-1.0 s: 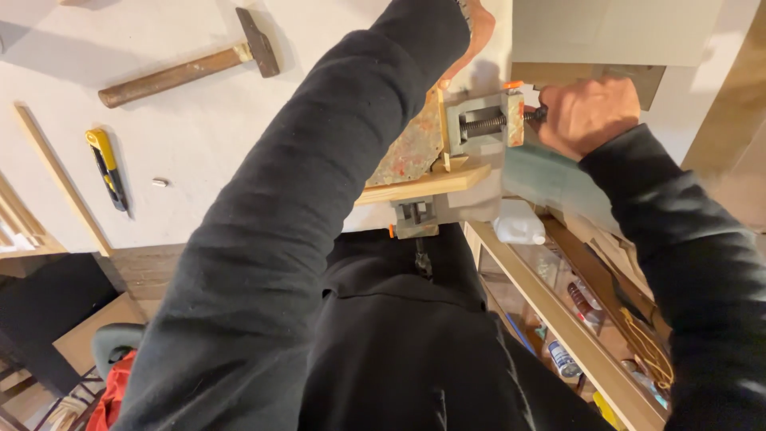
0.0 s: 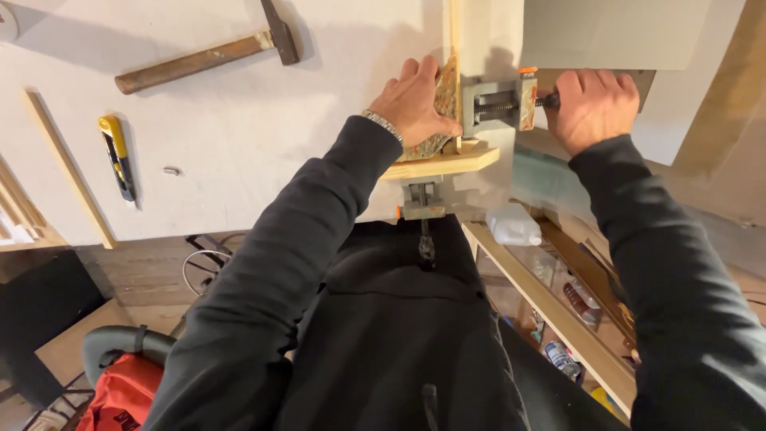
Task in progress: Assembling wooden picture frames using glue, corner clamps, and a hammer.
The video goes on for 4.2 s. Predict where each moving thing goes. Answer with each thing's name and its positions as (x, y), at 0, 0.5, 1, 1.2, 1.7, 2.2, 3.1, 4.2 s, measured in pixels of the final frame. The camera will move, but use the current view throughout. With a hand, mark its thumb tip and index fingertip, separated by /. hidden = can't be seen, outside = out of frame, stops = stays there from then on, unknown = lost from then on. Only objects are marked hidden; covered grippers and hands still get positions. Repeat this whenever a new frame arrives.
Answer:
black clamp screw handle: (574, 99) (566, 106) (611, 86) (611, 86) (611, 86) (611, 86) (611, 86) hidden
black clamp screw handle: (426, 249) (426, 249) (426, 249) (426, 249) (422, 224) (418, 211) hidden hidden
thick mitred wood piece: (438, 165) (438, 165) (438, 165) (438, 165) (438, 165) (438, 165) (402, 124) (420, 139)
short thin wooden frame strip: (469, 147) (469, 147) (408, 151) (412, 148) (409, 130) (402, 122) (394, 117) (392, 118)
left hand: (459, 135)/(432, 70) (454, 139)/(428, 77) (412, 132)/(387, 121) (356, 150)/(350, 147) (341, 130)/(331, 131) (345, 129)/(329, 130) (343, 124)/(343, 124) (340, 118)/(343, 116)
right hand: (558, 97)/(571, 99) (545, 110)/(567, 110) (569, 154)/(595, 136) (482, 224)/(477, 218) (413, 215)/(416, 229) (413, 203)/(419, 213) (389, 148)/(453, 116) (401, 164)/(445, 135)

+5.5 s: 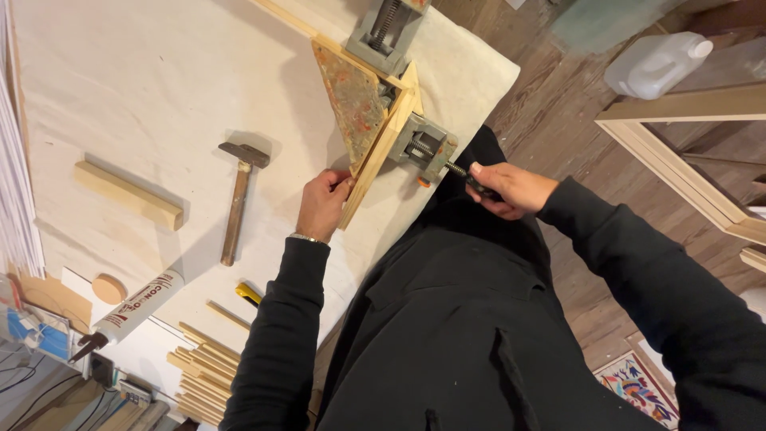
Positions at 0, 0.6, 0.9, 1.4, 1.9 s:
thick mitred wood piece: (377, 158) (383, 163) (386, 162) (405, 129) (410, 125)
short thin wooden frame strip: (371, 148) (378, 151) (381, 149) (400, 120) (399, 122)
left hand: (350, 180)/(352, 179) (354, 185)/(354, 185) (359, 183)/(360, 179) (398, 151)/(364, 127) (401, 145)/(366, 123)
right hand: (475, 168)/(481, 200) (453, 198)/(478, 190) (456, 200)/(471, 192) (456, 189)/(470, 186) (464, 191)/(489, 194)

